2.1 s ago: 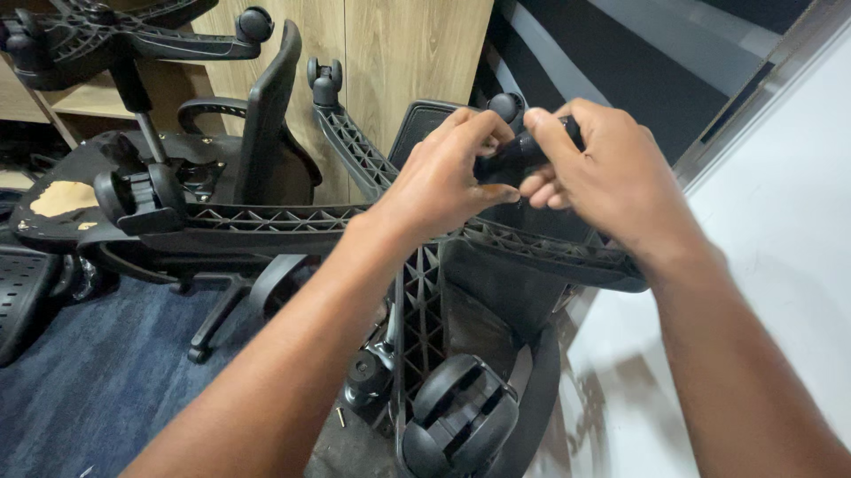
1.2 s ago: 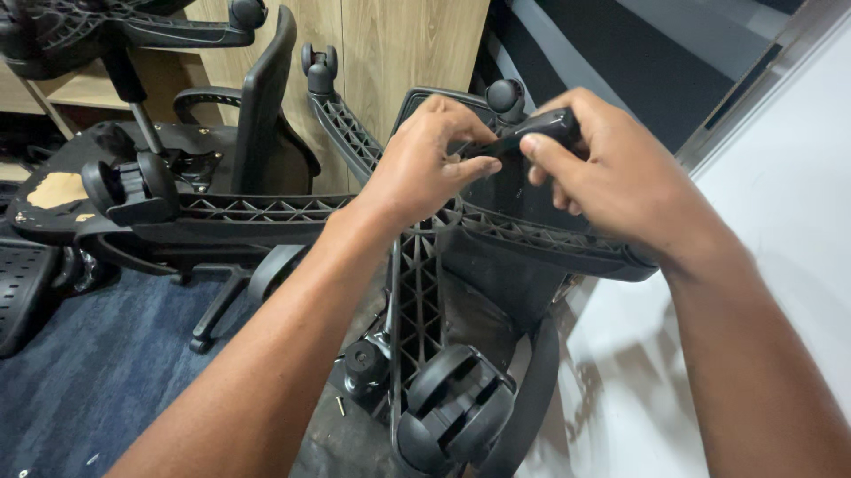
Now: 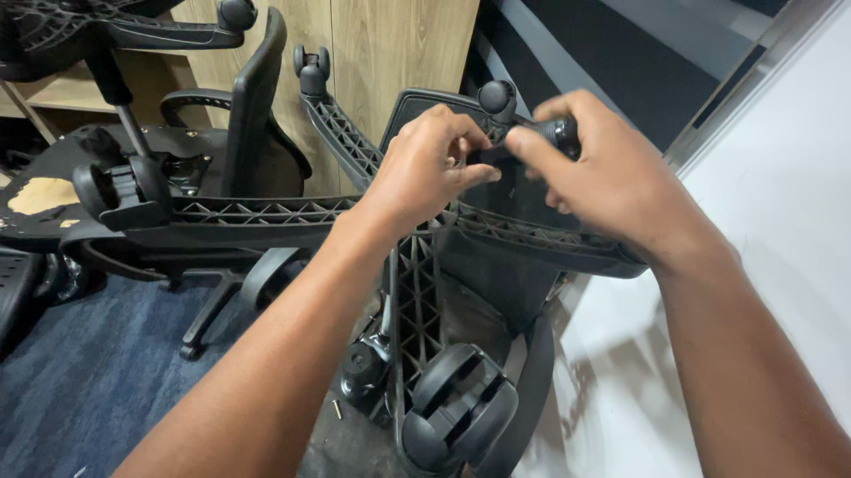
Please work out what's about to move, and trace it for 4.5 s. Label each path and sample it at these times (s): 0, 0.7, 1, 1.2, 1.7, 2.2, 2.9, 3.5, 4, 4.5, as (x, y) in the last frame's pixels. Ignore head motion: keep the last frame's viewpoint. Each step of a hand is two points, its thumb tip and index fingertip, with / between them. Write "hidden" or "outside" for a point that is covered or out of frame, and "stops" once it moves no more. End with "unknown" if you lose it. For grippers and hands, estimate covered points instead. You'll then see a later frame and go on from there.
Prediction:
black screwdriver: (524, 143) (511, 147) (503, 133) (504, 137) (493, 150) (506, 131) (491, 91) (494, 81) (498, 78) (506, 104)
left hand: (495, 180)/(481, 145) (491, 184)/(473, 140) (490, 166)/(468, 135) (487, 170)/(478, 138) (490, 184)/(483, 134) (495, 167)/(478, 133) (470, 130)/(453, 114) (483, 120)/(465, 108) (481, 119)/(471, 101) (475, 145)/(477, 118)
right hand: (519, 144)/(543, 126) (515, 130)/(531, 140) (516, 137)/(512, 98) (520, 122)/(531, 127) (493, 139)/(500, 129) (506, 135)/(518, 106) (578, 73)/(564, 56) (616, 44)/(549, 51) (570, 49)/(530, 39) (503, 67)/(499, 41)

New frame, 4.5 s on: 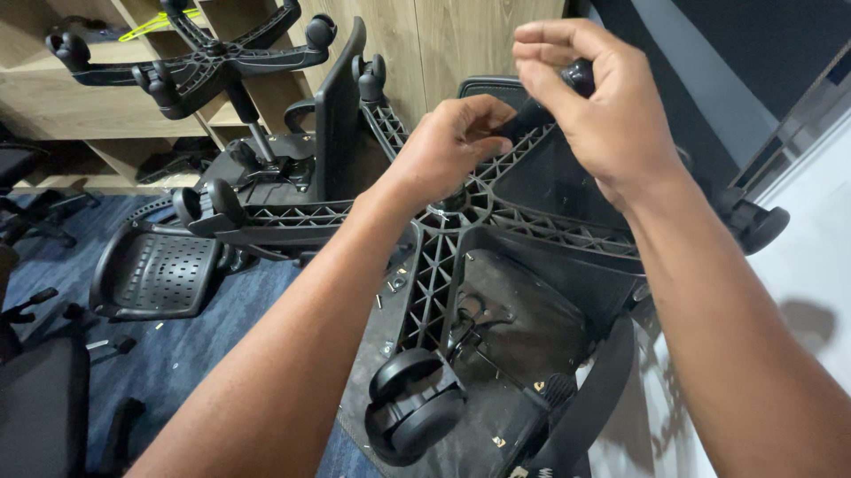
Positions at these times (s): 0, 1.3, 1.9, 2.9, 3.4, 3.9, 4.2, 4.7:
black screwdriver: (540, 104) (521, 87) (522, 88) (516, 113) (491, 117) (495, 129) (473, 125) (472, 125)
left hand: (514, 148)/(517, 118) (503, 152)/(492, 122) (504, 146)/(493, 119) (499, 166)/(489, 138) (486, 167)/(469, 135) (488, 179)/(466, 142) (471, 165)/(453, 142) (473, 159)/(460, 128)
right hand: (520, 69)/(518, 39) (508, 54)/(518, 32) (510, 61)/(521, 45) (495, 97)/(508, 87) (462, 125)/(476, 100) (465, 130)/(469, 104) (471, 151)/(452, 97) (470, 154)/(445, 99)

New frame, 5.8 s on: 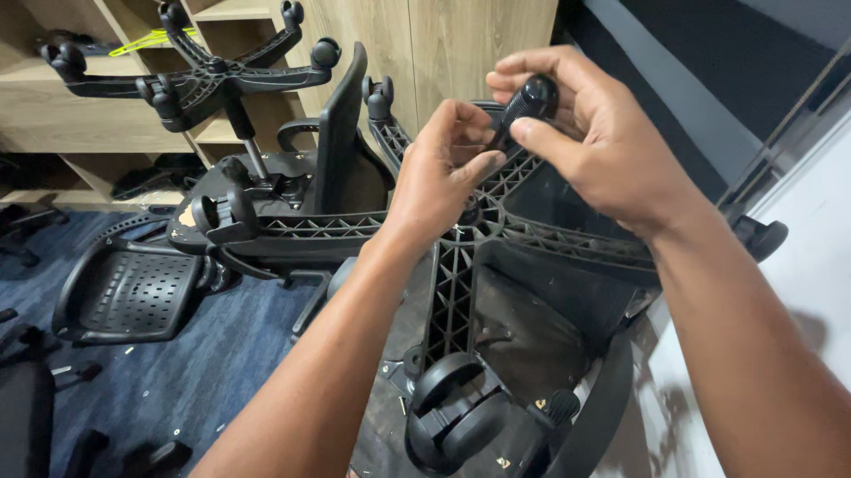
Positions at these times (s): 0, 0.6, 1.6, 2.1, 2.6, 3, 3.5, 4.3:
black screwdriver: (521, 113) (533, 112) (547, 114) (536, 118) (535, 126) (536, 147) (508, 152) (513, 124)
left hand: (501, 156)/(483, 125) (506, 156)/(494, 139) (521, 155)/(504, 130) (511, 161)/(494, 131) (520, 164)/(501, 129) (523, 178)/(508, 146) (499, 187)/(481, 157) (503, 158)/(488, 121)
right hand: (525, 135)/(512, 82) (538, 127)/(525, 79) (577, 101)/(551, 71) (549, 111)/(534, 70) (552, 117)/(541, 62) (548, 116)/(543, 116) (502, 142)/(510, 116) (511, 96)/(511, 81)

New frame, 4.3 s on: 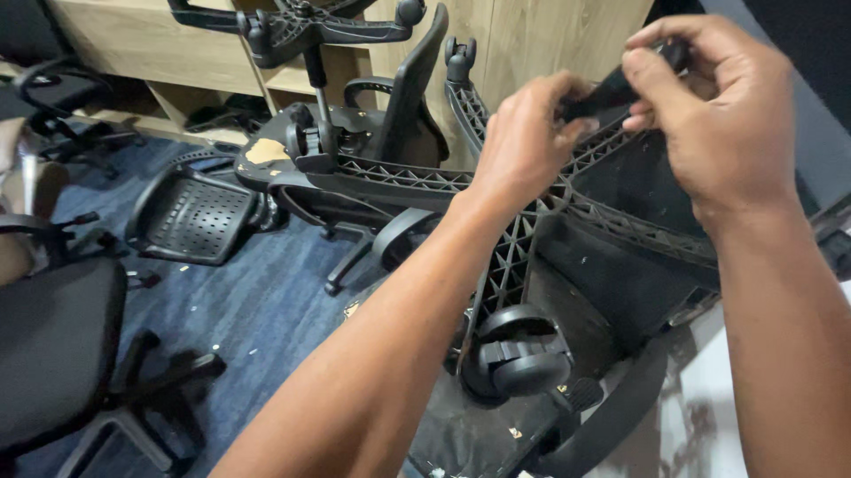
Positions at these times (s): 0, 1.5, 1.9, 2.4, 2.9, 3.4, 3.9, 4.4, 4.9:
black screwdriver: (617, 88) (519, 128) (522, 126) (511, 131) (520, 131) (524, 132) (524, 139) (530, 141) (534, 139)
left hand: (594, 125)/(586, 85) (499, 168)/(485, 134) (497, 158)/(496, 132) (496, 167)/(484, 137) (502, 168)/(490, 138) (503, 164)/(496, 150) (504, 177)/(486, 147) (510, 170)/(498, 148) (514, 173)/(496, 152)
right hand: (629, 53)/(630, 38) (530, 104)/(544, 120) (525, 108)/(522, 101) (518, 125)/(507, 113) (521, 129)/(516, 112) (528, 142)/(519, 119) (529, 148)/(526, 119) (533, 144)/(540, 119) (536, 153)/(550, 133)

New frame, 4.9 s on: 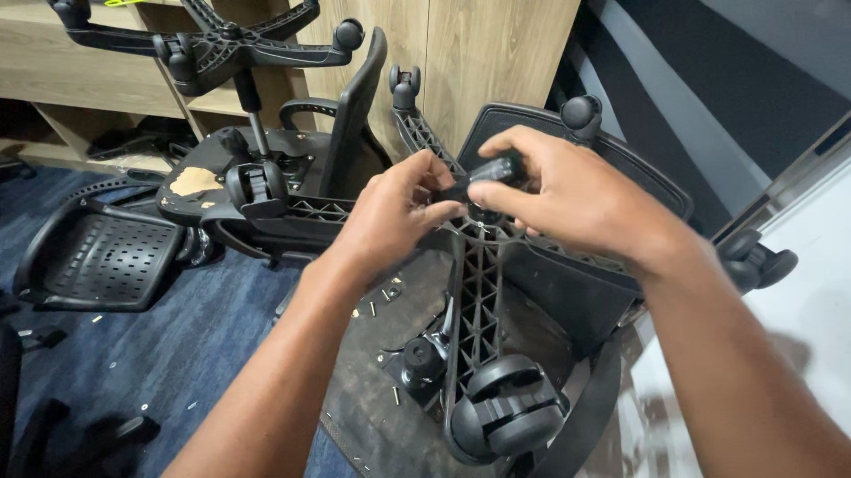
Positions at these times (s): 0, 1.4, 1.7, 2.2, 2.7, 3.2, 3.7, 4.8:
black screwdriver: (479, 178) (475, 190) (478, 189) (471, 182) (475, 185) (468, 189) (458, 198) (452, 208)
left hand: (462, 213)/(442, 190) (460, 222)/(451, 182) (463, 215)/(453, 187) (453, 210)/(440, 190) (451, 216)/(443, 189) (447, 219)/(431, 194) (447, 222)/(429, 192) (431, 237)/(430, 198)
right hand: (482, 196)/(493, 171) (484, 166)/(501, 214) (487, 183)/(484, 182) (480, 184)/(484, 184) (477, 180)/(477, 173) (471, 198)/(471, 191) (463, 214)/(463, 189) (452, 190)/(474, 211)

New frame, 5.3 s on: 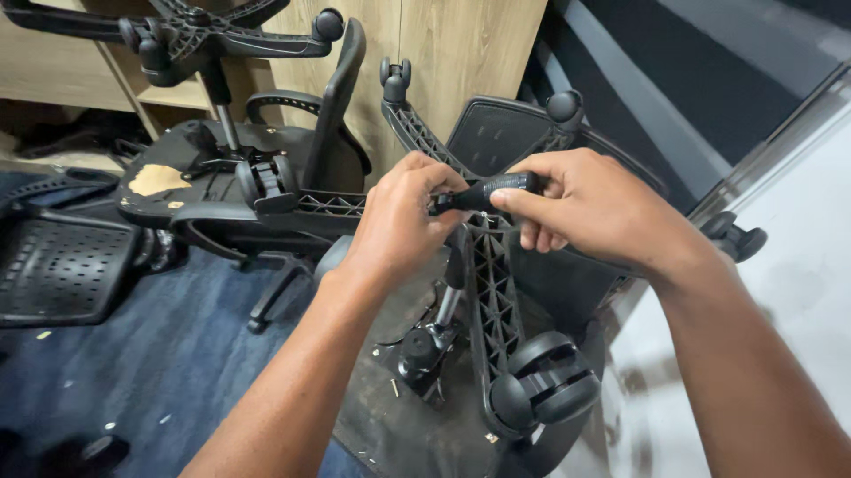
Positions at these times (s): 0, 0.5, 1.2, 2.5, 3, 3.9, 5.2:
left hand: (460, 216)/(459, 185) (470, 213)/(464, 180) (452, 213)/(450, 181) (470, 213)/(465, 182) (465, 222)/(449, 191) (461, 230)/(448, 196) (454, 230)/(445, 199)
right hand: (499, 202)/(502, 201) (507, 184)/(507, 190) (490, 201)/(502, 183) (515, 184)/(524, 194) (502, 197)/(522, 219) (494, 189)/(512, 216) (489, 215)/(509, 217)

